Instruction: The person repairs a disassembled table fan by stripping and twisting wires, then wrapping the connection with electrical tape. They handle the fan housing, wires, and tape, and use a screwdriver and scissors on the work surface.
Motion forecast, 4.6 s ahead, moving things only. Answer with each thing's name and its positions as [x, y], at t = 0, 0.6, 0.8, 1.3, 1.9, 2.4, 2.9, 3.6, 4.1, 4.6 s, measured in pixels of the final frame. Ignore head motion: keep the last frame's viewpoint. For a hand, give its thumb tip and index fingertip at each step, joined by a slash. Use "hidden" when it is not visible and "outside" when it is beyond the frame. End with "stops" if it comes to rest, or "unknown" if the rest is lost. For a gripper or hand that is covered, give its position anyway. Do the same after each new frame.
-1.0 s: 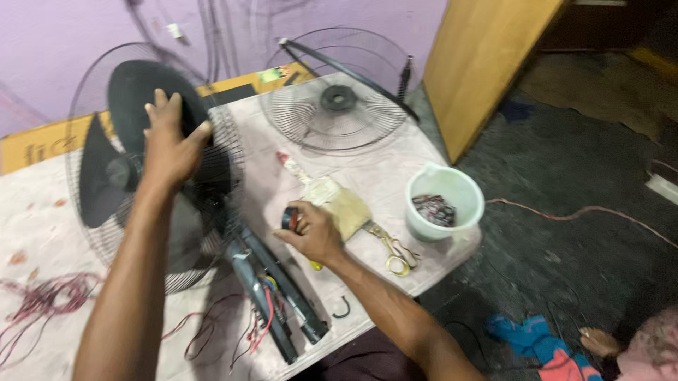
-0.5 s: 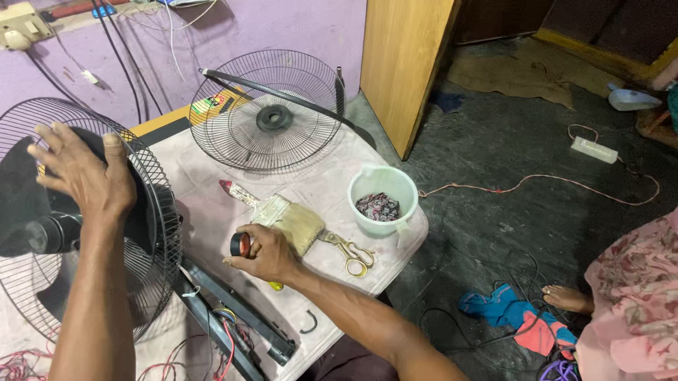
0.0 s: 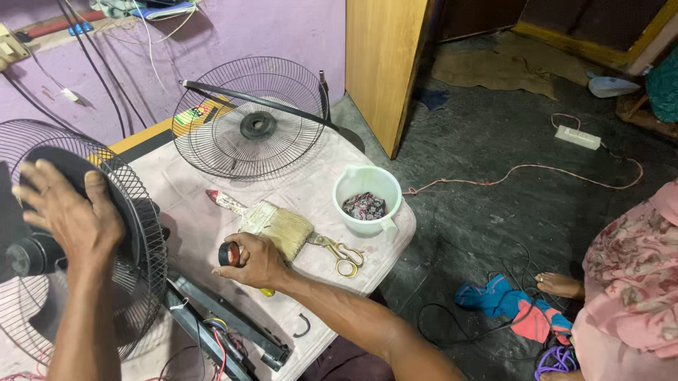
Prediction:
black three-blade fan propeller: [34, 254] [47, 232] [25, 263] [20, 255] stops
red and black fan lead wires: [221, 358] [221, 358] [221, 358] [221, 358] [200, 377] [214, 365] [223, 354] [226, 360] stops
left hand: [97, 174]/[38, 163] [87, 207]/[60, 175] [20, 259]/outside outside outside/[185, 370] outside/[191, 374] outside/[205, 376] outside/[204, 378] outside outside
right hand: [216, 274]/[227, 243] [220, 268]/[218, 236] [219, 280]/[213, 248] [227, 269]/[232, 237] outside [223, 375]/[217, 373] [221, 355]/[211, 346] [228, 354]/[223, 355] [228, 377]/[225, 362] [226, 364]/[225, 359]

